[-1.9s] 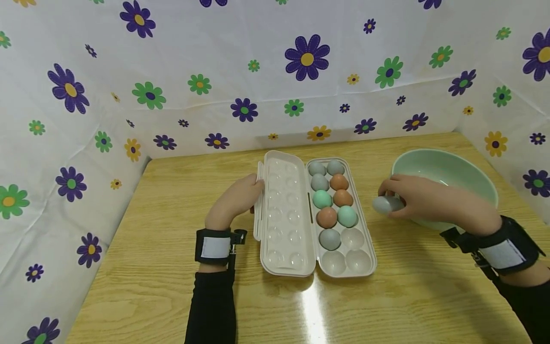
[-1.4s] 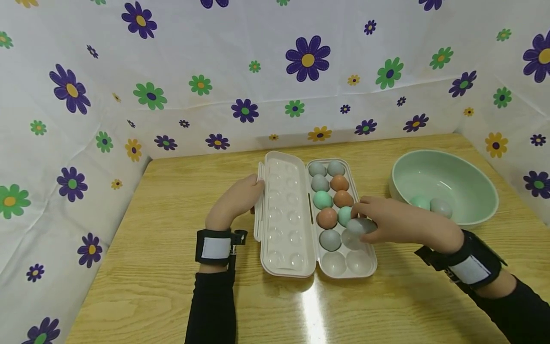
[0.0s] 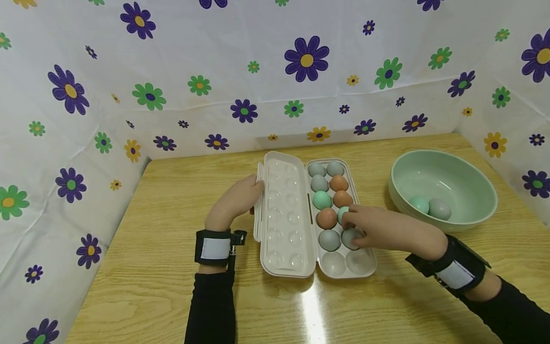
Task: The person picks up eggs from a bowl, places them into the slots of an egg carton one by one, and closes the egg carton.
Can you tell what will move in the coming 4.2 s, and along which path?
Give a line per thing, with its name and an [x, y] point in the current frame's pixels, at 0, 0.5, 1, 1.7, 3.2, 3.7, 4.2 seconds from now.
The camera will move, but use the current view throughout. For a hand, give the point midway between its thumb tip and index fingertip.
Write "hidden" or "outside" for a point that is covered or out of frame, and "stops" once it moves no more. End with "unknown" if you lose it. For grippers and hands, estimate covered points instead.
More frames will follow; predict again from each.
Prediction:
mint green egg: [418, 205] [418, 205] [418, 205] [418, 205] [422, 201] [421, 198] [423, 193]
right hand: [335, 234] [337, 232] [350, 209] [387, 182] [397, 202] [396, 197] [397, 193]

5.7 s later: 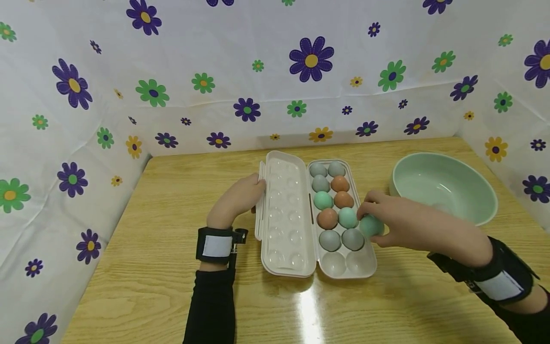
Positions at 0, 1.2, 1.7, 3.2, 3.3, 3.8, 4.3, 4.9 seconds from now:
mint green egg: [371, 226] [337, 254] [334, 262] stops
right hand: [351, 228] [322, 255] [317, 260] [323, 250] [324, 245] [345, 223] [375, 198] [393, 186]

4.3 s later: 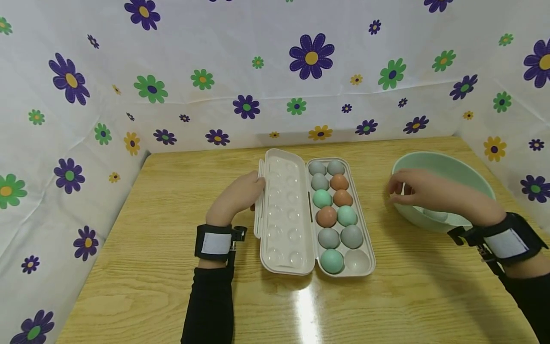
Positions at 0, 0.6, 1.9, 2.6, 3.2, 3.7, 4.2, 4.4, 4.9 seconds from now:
gray egg: [436, 214] [436, 214] [436, 209] [431, 199] [422, 194] [398, 216] [365, 247] [357, 258] [356, 261]
right hand: [374, 196] [392, 185] [408, 209] [406, 199] [397, 196] [373, 218] [345, 248] [338, 255] [336, 259]

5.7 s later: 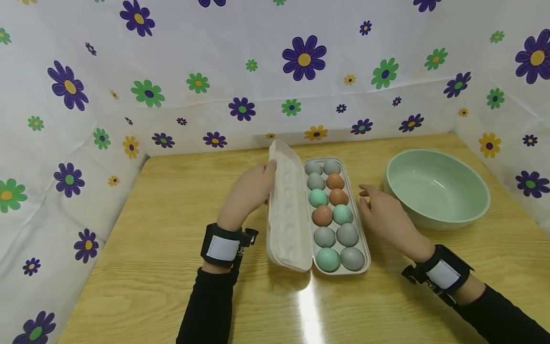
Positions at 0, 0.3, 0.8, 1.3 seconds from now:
white plastic egg carton: [318, 210] [335, 208] [337, 213] [337, 214]
left hand: [267, 168] [304, 169] [337, 194] [334, 195]

